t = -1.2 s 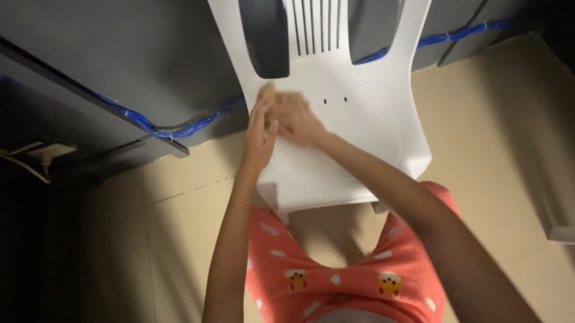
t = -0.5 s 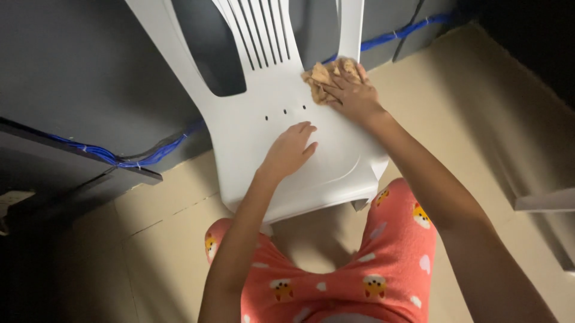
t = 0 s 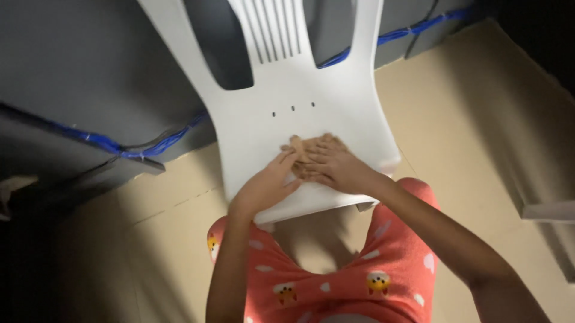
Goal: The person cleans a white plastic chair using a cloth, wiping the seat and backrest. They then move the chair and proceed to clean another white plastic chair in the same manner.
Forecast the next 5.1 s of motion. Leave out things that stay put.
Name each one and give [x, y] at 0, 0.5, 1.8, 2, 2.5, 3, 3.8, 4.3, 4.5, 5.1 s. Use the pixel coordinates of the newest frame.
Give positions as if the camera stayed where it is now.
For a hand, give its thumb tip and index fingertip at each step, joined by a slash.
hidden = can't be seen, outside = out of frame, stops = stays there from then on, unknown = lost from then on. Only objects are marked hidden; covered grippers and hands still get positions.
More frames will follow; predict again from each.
tan cleaning cloth: [312, 153] [231, 177] outside stops
white plastic chair: [290, 97] [290, 97] [290, 97] [290, 97] [277, 179] [279, 180] [284, 201] [288, 202] [288, 207] [282, 197]
left hand: [299, 180]/[297, 151] [217, 181]/[200, 166] [135, 263]/[93, 257] [220, 226]/[202, 205] [262, 232]/[240, 214] [254, 232]/[233, 234] [263, 259]/[246, 267] [264, 261]/[251, 265] [267, 267]/[254, 271] [264, 271]/[250, 270]
right hand: [310, 177]/[299, 158] [205, 165]/[206, 164] [128, 266]/[109, 252] [218, 221]/[214, 203] [324, 208]/[343, 188] [328, 204]/[344, 205] [332, 227]/[348, 234] [336, 229]/[349, 230] [335, 223]/[349, 213] [301, 122]/[295, 130]

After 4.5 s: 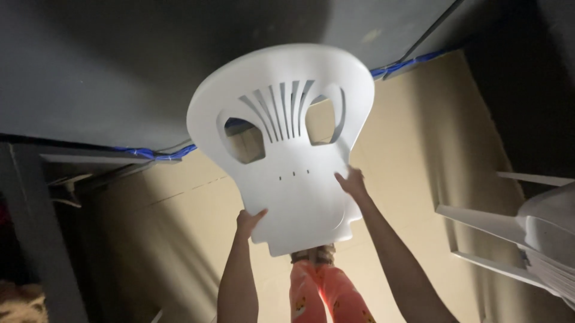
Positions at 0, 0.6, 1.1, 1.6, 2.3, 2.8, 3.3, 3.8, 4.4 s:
white plastic chair: [292, 164] [290, 163] [293, 164] [297, 169] [365, 230] outside outside [514, 270] [488, 252]
left hand: [268, 210]/[256, 212] [264, 211]/[252, 209] [237, 131]/[236, 124] [218, 122]/[231, 116] [229, 164]/[234, 142] [376, 308]/[307, 211] outside/[361, 252] [434, 275]/[389, 218] [435, 215]/[418, 186]
right hand: [334, 174]/[348, 164] [315, 82]/[306, 88] [315, 89]/[306, 96] [318, 89]/[311, 92] [408, 93]/[394, 76] outside/[518, 117] outside/[547, 125] [538, 137]/[485, 112] [458, 141]/[432, 137]

